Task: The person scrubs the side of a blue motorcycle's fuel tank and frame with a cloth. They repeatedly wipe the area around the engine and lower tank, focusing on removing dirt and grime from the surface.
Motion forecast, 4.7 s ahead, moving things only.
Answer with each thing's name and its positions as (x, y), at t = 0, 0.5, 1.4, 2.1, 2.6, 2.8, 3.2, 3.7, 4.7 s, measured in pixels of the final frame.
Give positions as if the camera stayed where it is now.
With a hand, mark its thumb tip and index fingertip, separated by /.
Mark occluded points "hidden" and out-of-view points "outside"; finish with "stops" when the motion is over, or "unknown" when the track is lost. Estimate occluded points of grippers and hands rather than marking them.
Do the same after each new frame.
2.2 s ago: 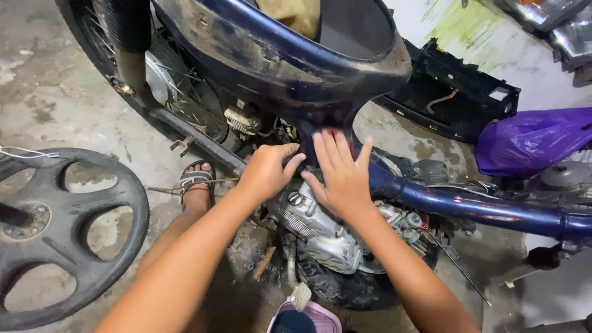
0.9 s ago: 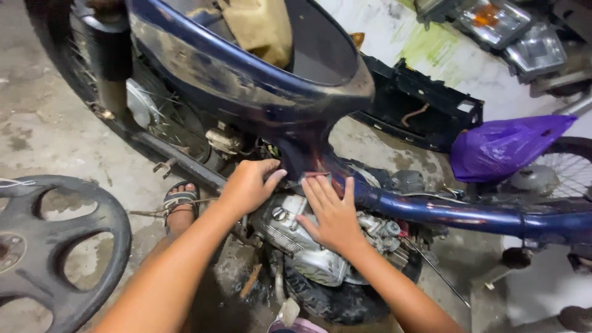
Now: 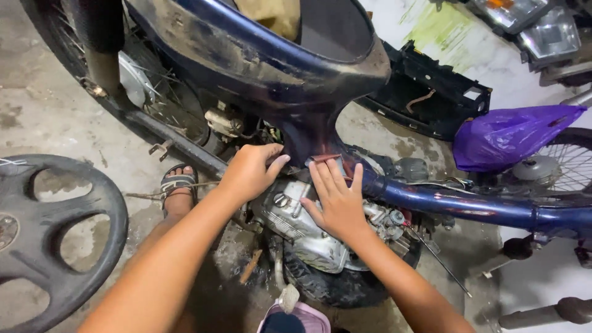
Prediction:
small folded red and grey sanding cloth: (328, 164) (325, 164) (327, 161) (322, 124) (323, 123) (333, 169) (355, 181) (388, 183) (352, 174)
left hand: (284, 157)/(283, 148) (284, 156)/(283, 147) (284, 156)/(283, 147) (285, 155)/(284, 145) (284, 156)/(284, 147) (289, 158)/(283, 147) (303, 159)/(293, 148) (334, 174)/(317, 129) (328, 196)/(327, 153)
right hand: (299, 194)/(311, 159) (300, 196)/(308, 161) (303, 193)/(311, 159) (290, 165)/(304, 126) (292, 162)/(303, 127) (316, 197)/(315, 172) (361, 194)/(352, 188) (385, 192)/(384, 185) (355, 184)/(352, 176)

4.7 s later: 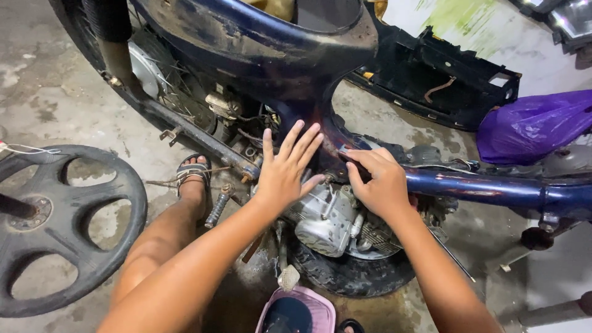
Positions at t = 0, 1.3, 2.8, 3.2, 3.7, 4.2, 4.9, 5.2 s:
small folded red and grey sanding cloth: (347, 153) (348, 153) (318, 134) (308, 123) (314, 130) (315, 138) (316, 124) (319, 125)
left hand: (326, 177)/(323, 133) (318, 160)/(315, 120) (287, 139)/(280, 131) (284, 140)/(279, 130) (286, 140)/(281, 131) (285, 141)/(280, 133) (287, 140)/(282, 130) (287, 137)/(282, 126)
right hand: (350, 163)/(347, 155) (345, 165)/(343, 153) (312, 133)/(331, 123) (310, 106)/(331, 91) (311, 113)/(333, 88) (310, 129)/(336, 97) (318, 114)/(344, 90) (318, 115)/(346, 91)

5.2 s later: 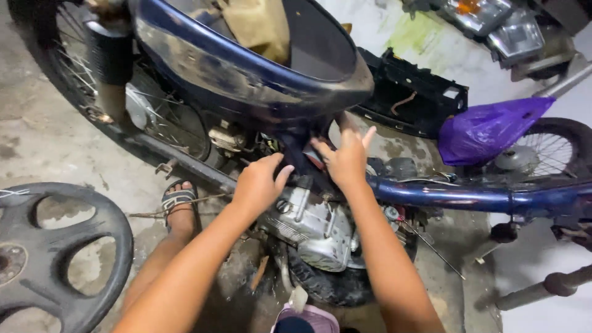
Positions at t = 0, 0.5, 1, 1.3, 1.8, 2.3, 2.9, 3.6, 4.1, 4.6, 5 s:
small folded red and grey sanding cloth: (316, 155) (325, 172) (314, 159) (315, 157) (319, 176) (324, 174) (360, 199) hidden hidden hidden (356, 162)
left hand: (291, 171)/(284, 160) (293, 174)/(284, 163) (293, 175)/(287, 165) (292, 173)/(286, 164) (294, 173)/(286, 162) (295, 173)/(287, 163) (294, 176)/(283, 162) (292, 198)/(298, 177) (291, 189)/(291, 177) (294, 186)/(295, 174) (304, 181)/(307, 173)
right hand: (315, 147)/(338, 124) (320, 160)/(343, 132) (310, 149)/(344, 118) (310, 148)/(345, 114) (314, 158)/(346, 126) (322, 162)/(353, 128) (352, 205)/(355, 202) outside unknown

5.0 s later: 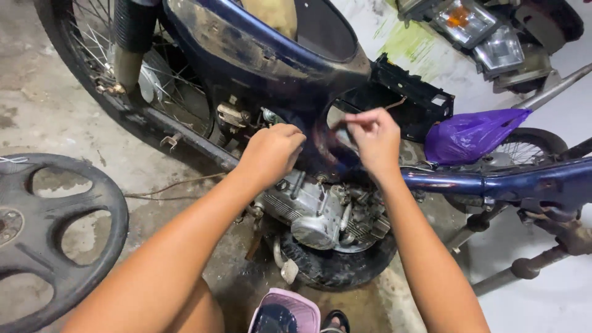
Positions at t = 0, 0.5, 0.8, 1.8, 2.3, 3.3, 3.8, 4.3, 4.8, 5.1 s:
small folded red and grey sanding cloth: (345, 135) (348, 120) (362, 149) (345, 205) (348, 215) (357, 198) (362, 169) stops
left hand: (297, 148)/(301, 142) (314, 165)/(319, 125) (328, 192)/(337, 149) (342, 186)/(339, 142) (353, 193)/(359, 159) (327, 177)/(334, 148) (322, 157)/(325, 130) (333, 167)/(331, 139) (339, 176)/(339, 147) (333, 175)/(336, 148)
right hand: (346, 129)/(349, 122) (340, 120)/(345, 112) (361, 145)/(369, 139) (345, 212)/(339, 207) (344, 223)/(338, 220) (356, 201)/(356, 185) (368, 170)/(365, 165) (367, 164)/(362, 160) (355, 170)/(355, 159) (354, 170)/(353, 157)

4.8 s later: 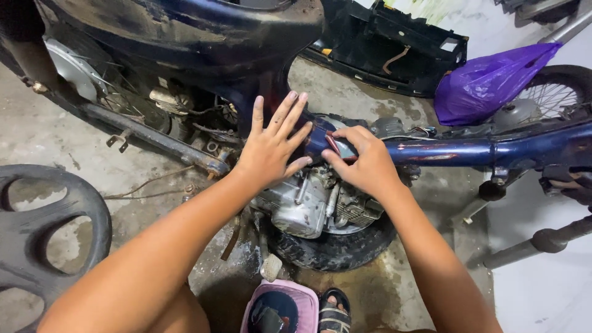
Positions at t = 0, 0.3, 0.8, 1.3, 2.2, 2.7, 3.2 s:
small folded red and grey sanding cloth: (341, 148) (338, 147) (326, 138) (320, 136) (313, 134) (323, 133) (325, 137)
left hand: (314, 159)/(311, 124) (307, 160)/(307, 126) (288, 161)/(294, 125) (274, 175)/(289, 132) (281, 179)/(289, 137) (279, 183)/(287, 142) (279, 186)/(287, 144)
right hand: (331, 151)/(330, 138) (331, 151)/(329, 135) (325, 150)/(322, 137) (322, 141)/(318, 133) (314, 139)/(311, 134) (322, 138)/(324, 134) (326, 141)/(327, 138)

